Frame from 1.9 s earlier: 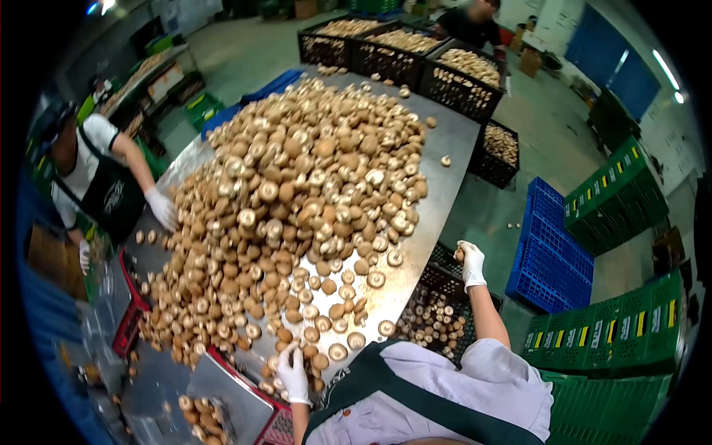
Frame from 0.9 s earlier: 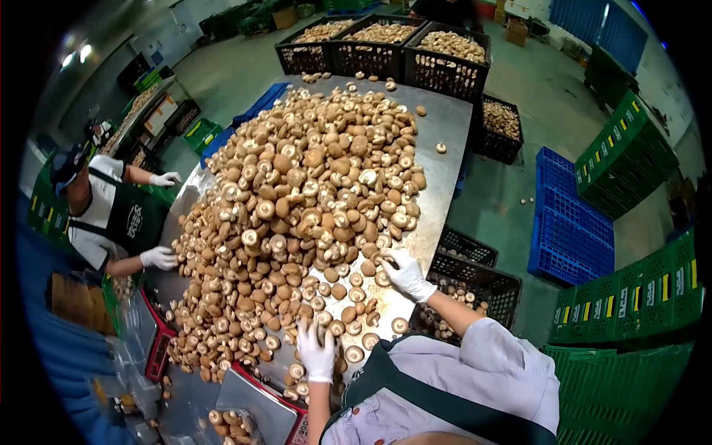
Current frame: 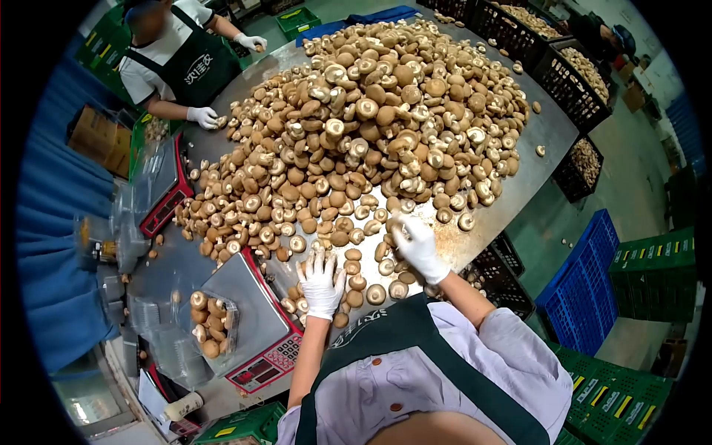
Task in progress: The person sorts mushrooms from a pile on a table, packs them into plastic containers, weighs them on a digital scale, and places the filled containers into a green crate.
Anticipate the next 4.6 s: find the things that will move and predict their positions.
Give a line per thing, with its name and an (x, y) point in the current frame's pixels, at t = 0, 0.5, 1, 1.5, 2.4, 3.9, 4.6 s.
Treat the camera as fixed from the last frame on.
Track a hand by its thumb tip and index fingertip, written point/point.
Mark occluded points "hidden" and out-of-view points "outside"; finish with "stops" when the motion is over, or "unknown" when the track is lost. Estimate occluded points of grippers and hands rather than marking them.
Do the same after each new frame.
left hand: (343, 272)/(332, 255) (345, 262)/(335, 243) (373, 244)/(384, 236) (374, 261)/(369, 265) (376, 262)/(369, 268) (325, 276)/(323, 269) (327, 288)/(328, 275)
right hand: (396, 229)/(396, 215) (405, 205)/(413, 195) (397, 249)/(393, 233) (417, 216)/(418, 209) (417, 215)/(419, 210) (373, 231)/(373, 222) (350, 273)/(344, 263)

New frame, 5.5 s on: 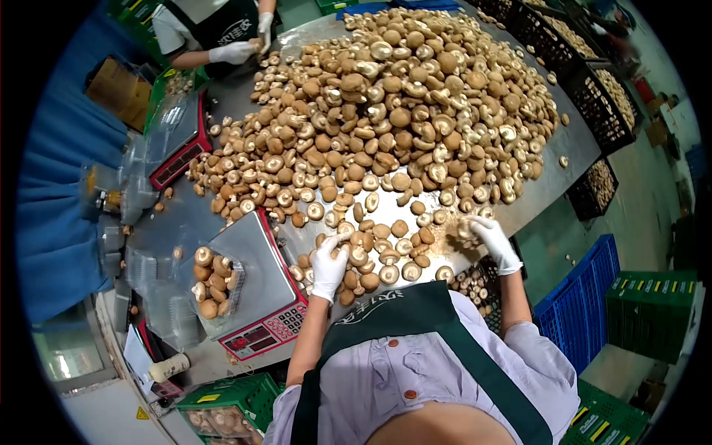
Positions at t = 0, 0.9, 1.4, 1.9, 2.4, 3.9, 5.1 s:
large brown mushroom: hidden hidden hidden hidden hidden (329, 242) (213, 296)
left hand: (345, 247)/(346, 235) (349, 250)/(349, 238) (346, 254)/(344, 240) (348, 252)/(345, 238) (349, 254)/(348, 242) (326, 248)/(323, 228) (318, 269)/(305, 257)
right hand: (472, 224)/(464, 219) (479, 203)/(479, 199) (421, 227)/(423, 217) (415, 186)/(426, 173) (425, 210)/(418, 196) (395, 195)/(396, 183) (350, 228)/(349, 226)

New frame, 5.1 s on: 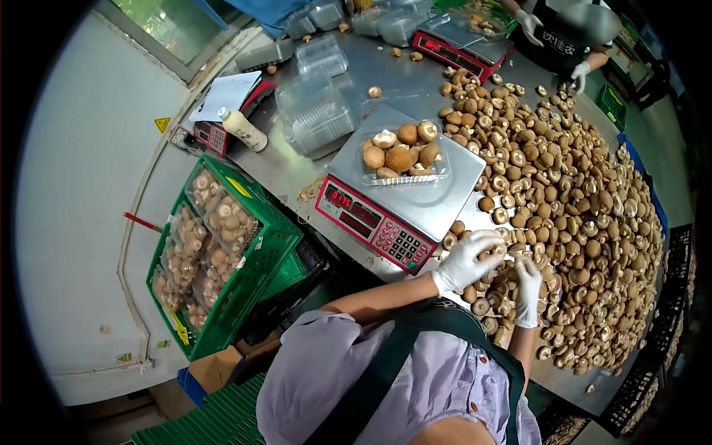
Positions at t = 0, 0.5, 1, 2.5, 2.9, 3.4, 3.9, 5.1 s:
clear plastic clamshell container: (403, 154) (403, 154) (403, 154) (368, 214) (350, 220) (197, 237) (212, 260) hidden
large brown mushroom: (398, 159) (398, 159) (398, 159) (366, 211) (349, 223) (202, 236) hidden hidden
left hand: (499, 259)/(501, 242) (338, 137)/(334, 128) (337, 95)/(348, 91) (319, 193)/(320, 180) (317, 215)/(307, 178) (172, 241)/(181, 231) (195, 243)/(183, 253) (301, 97)/(294, 94)
right hand: (517, 260)/(514, 257) (531, 230)/(543, 221) (468, 154)/(471, 148) (415, 198)/(410, 184) (377, 227)/(376, 214) (360, 255)/(363, 249) (385, 260)/(389, 257) (484, 330)/(491, 323)

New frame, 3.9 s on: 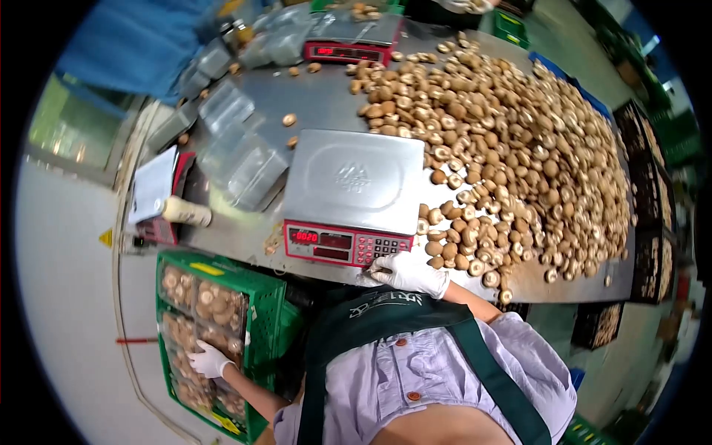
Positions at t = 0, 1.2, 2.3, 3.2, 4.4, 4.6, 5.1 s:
clear plastic clamshell container: (247, 169) (242, 163) (366, 176) stops
handful of brown mushrooms: hidden hidden (464, 234) (454, 254) (459, 254) (456, 251) (454, 249)
left hand: (195, 341)/(189, 355) (226, 158)/(217, 158) (470, 252)/(476, 231) (464, 229)/(471, 235) (467, 229)/(478, 237) (464, 225)/(479, 238) (461, 222)/(475, 231)
right hand: (375, 274)/(376, 269) (489, 286)/(492, 277) (525, 282)/(525, 270) (505, 211)/(515, 199) (496, 225)/(495, 214) (514, 203)/(516, 196) (502, 198)/(501, 189)

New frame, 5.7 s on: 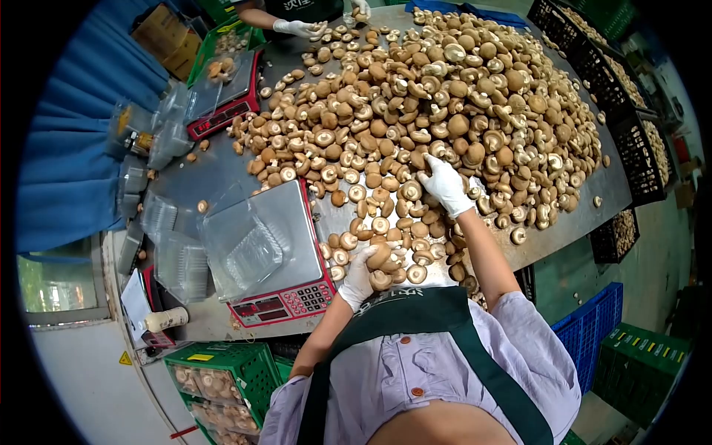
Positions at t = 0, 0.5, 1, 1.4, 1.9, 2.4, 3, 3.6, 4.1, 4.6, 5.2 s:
handful of brown mushrooms: (385, 266) (385, 263) (385, 267) (255, 254) (251, 259) stops
handful of brown mushrooms: hidden hidden hidden hidden hidden (376, 257) (379, 255) (378, 251) (379, 247) (386, 256) (396, 256)
left hand: (372, 247)/(394, 245) (375, 247)/(397, 241) (369, 252)/(390, 234) (249, 255)/(232, 224) (262, 247)/(257, 236) (377, 236)/(383, 229) (380, 239)/(396, 236) (361, 227)/(393, 226) (361, 224)/(398, 221) (367, 233)/(394, 224) (373, 236)/(399, 228)
right hand: (417, 173)/(426, 152) (407, 218)/(412, 193) (396, 241)/(394, 233) (437, 170)/(446, 158) (419, 185)/(431, 171) (419, 179)/(424, 170) (415, 234)/(414, 222) (468, 171)/(479, 155) (437, 194)/(447, 176) (473, 171)/(470, 163) (460, 134)/(458, 118)

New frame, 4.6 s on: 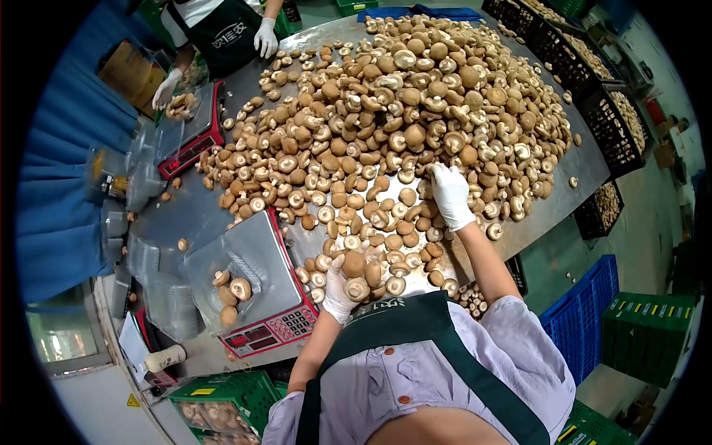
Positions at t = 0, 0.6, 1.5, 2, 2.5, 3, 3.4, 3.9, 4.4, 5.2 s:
handful of brown mushrooms: (360, 274) (370, 273) (348, 268) (227, 285) stops
handful of brown mushrooms: hidden hidden hidden hidden hidden hidden (344, 242) (361, 274) (370, 276) (366, 268)
left hand: (338, 254)/(364, 241) (344, 257)/(369, 244) (325, 264)/(354, 253) (237, 292)/(219, 278) (263, 272)/(256, 262) (355, 249)/(354, 235) (343, 244)/(343, 229) (351, 253)/(360, 262) (350, 254)/(370, 253) (336, 247)/(376, 249)
right hand: (437, 176)/(433, 168) (419, 141)/(415, 125) (396, 226)/(392, 214) (406, 216)/(403, 207) (374, 222)/(381, 207) (457, 196)/(446, 198) (418, 210)/(420, 198) (415, 220)/(400, 211) (422, 217)/(422, 202) (414, 211)/(419, 199)

